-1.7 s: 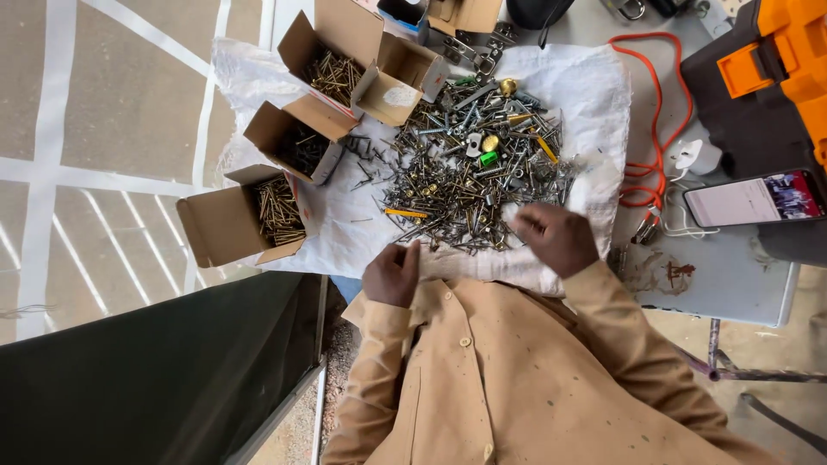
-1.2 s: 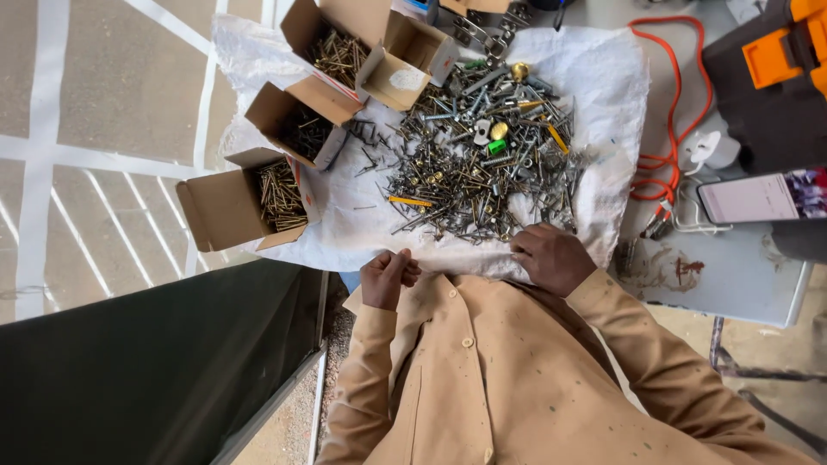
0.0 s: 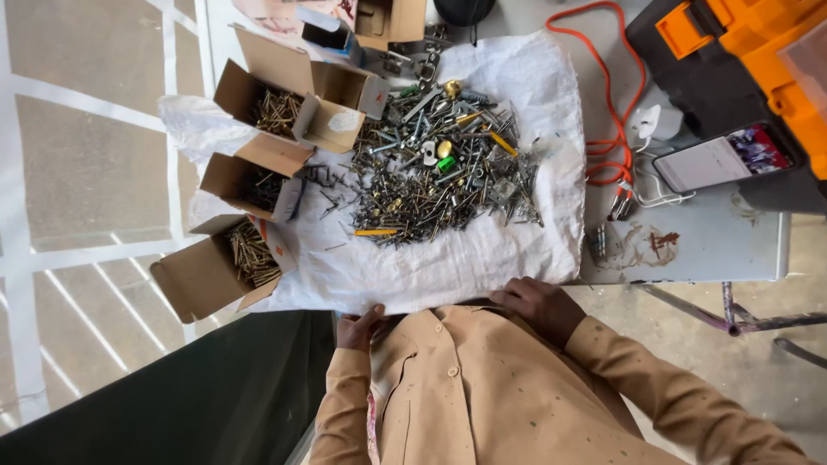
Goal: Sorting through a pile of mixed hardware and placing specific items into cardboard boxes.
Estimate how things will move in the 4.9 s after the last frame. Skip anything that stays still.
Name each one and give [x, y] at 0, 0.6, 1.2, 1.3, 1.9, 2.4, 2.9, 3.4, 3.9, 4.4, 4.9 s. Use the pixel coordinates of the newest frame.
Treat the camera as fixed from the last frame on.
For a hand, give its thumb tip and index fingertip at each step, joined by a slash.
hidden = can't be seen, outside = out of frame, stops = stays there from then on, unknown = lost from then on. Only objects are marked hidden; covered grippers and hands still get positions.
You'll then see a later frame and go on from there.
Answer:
bunch of brass screws: hidden hidden hidden hidden [419, 217] [388, 247] [387, 250] [405, 239] [395, 250] [406, 237] [411, 232]
left hand: [382, 309]/[372, 307] [381, 314]/[369, 344] [423, 251]/[413, 264] [421, 246]/[414, 257] [415, 202]/[419, 202] [376, 235]/[392, 234] [382, 238]/[393, 237] [400, 240]/[396, 224] [409, 243]/[409, 232] [406, 238]/[411, 225] [409, 234]/[409, 220]
right hand: [506, 306]/[498, 299] [497, 201]/[495, 196] [459, 173]/[465, 169] [460, 168]/[465, 167] [445, 210]/[449, 209] [471, 210]/[464, 192] [455, 193]/[456, 188] [417, 232]/[415, 227] [402, 251]/[402, 246] [443, 212]/[441, 208] [422, 228]/[419, 227]

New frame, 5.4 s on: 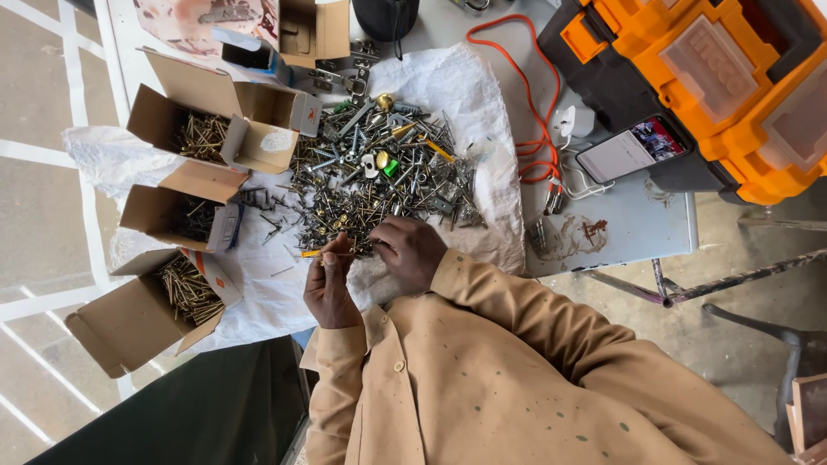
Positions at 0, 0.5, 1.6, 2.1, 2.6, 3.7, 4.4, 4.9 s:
bunch of brass screws: [339, 254] [334, 263] [335, 268] [351, 264] [354, 270] [325, 281] [338, 281] [343, 282]
left hand: [327, 254]/[333, 241] [318, 260]/[327, 249] [341, 265]/[342, 253] [358, 266]/[357, 253] [364, 265]/[368, 259] [304, 275]/[319, 263] [318, 268]/[339, 262] [324, 269]/[342, 263]
right hand: [375, 246]/[372, 241] [390, 237]/[388, 234] [381, 252]/[376, 246] [357, 265]/[351, 252] [356, 260]/[342, 262] [379, 207]/[378, 206] [375, 213]/[376, 210] [373, 214]/[375, 210]

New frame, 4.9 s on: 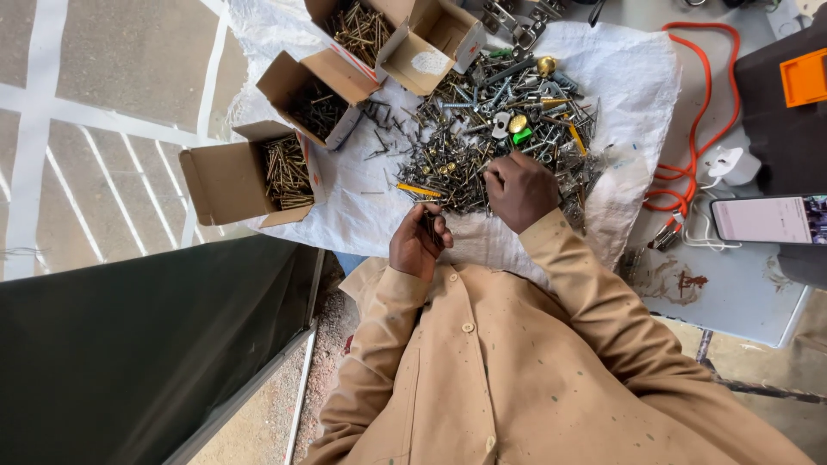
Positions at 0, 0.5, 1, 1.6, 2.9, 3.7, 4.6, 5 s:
bunch of brass screws: [430, 227] [433, 226] [423, 230] [421, 232] [407, 230] [412, 232] [416, 231] [425, 230]
left hand: [419, 207]/[437, 209] [421, 209]/[439, 210] [413, 207]/[433, 215] [415, 211]/[432, 218] [397, 212]/[415, 219] [402, 211]/[420, 219] [406, 209]/[423, 218] [416, 206]/[436, 218]
right hand: [489, 175]/[493, 171] [499, 185]/[494, 181] [493, 158]/[486, 151] [509, 150]/[503, 147] [452, 165]/[457, 158] [450, 169]/[448, 161] [483, 157]/[483, 151] [454, 209]/[451, 205]

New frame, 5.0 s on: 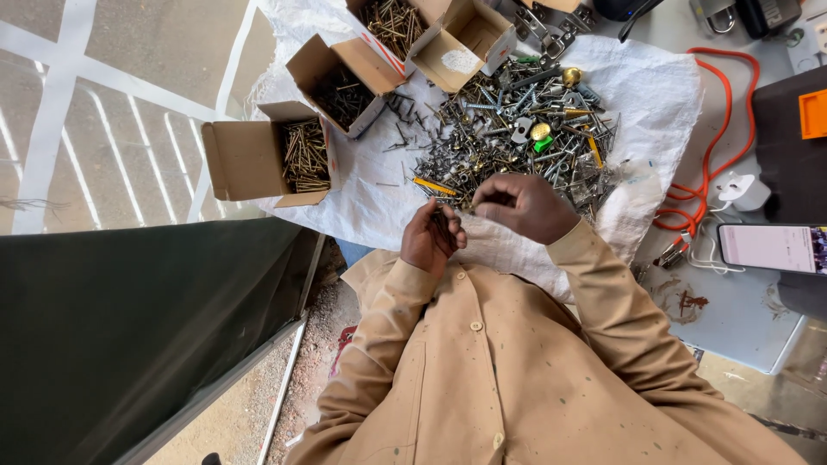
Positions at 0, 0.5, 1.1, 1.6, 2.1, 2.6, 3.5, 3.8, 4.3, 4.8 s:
bunch of brass screws: [439, 225] [451, 229] [431, 223] [435, 223] [417, 227] stops
left hand: [433, 200]/[452, 214] [448, 205]/[460, 218] [417, 195]/[438, 208] [422, 200]/[442, 208] [409, 199]/[420, 224] [412, 201]/[426, 212] [409, 197]/[431, 215] [404, 199]/[422, 220] stops
right hand: [476, 204]/[473, 200] [450, 216]/[446, 211] [466, 194]/[462, 189] [448, 213]/[440, 206] [473, 185]/[472, 177] [470, 175]/[471, 170] [453, 209]/[450, 207] [470, 166]/[466, 167] [457, 167]/[453, 164] [458, 164]/[465, 164]

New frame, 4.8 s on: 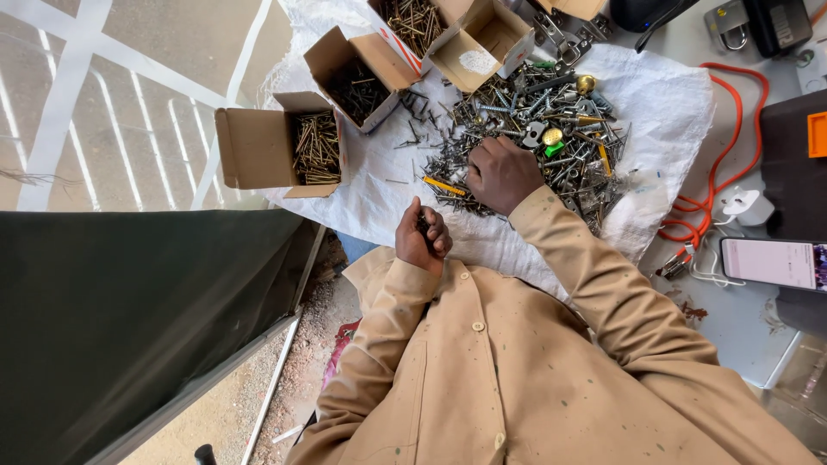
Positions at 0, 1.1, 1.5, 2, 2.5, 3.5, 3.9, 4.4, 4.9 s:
bunch of brass screws: [425, 226] [436, 219] [425, 224] [424, 223] [434, 224] [443, 224] [437, 225] [453, 225] hidden
left hand: [416, 197]/[432, 219] [416, 196]/[444, 202] [414, 195]/[433, 220] [413, 194]/[432, 218] [421, 193]/[444, 213] [433, 195]/[448, 225] [431, 195]/[442, 225] [452, 191]/[459, 224] [496, 178]/[493, 156]
right hand: [469, 165]/[477, 166] [474, 202]/[467, 202] [478, 181]/[478, 174] [470, 179]/[469, 175] [494, 188]/[493, 183] [487, 193]/[492, 194] [538, 158]/[536, 155] [527, 187]/[533, 180] [562, 198]/[566, 197]

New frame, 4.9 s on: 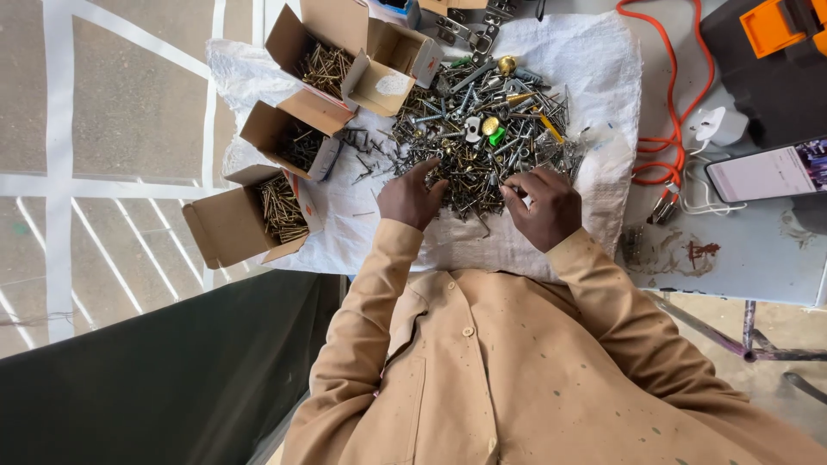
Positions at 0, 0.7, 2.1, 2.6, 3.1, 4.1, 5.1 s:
bunch of brass screws: hidden hidden [393, 222] [412, 221] [439, 209] [288, 28] hidden
left hand: [446, 185]/[438, 165] [434, 188]/[424, 175] [415, 205]/[414, 201] [438, 204]/[431, 201] [447, 211]/[431, 196] [359, 263]/[360, 257] [403, 219]/[397, 215]
right hand: [507, 187]/[509, 185] [476, 194]/[479, 187] [459, 175]/[463, 174] [440, 191]/[444, 191] [449, 182]/[440, 200] [260, 40]/[277, 34] [518, 157]/[518, 160]

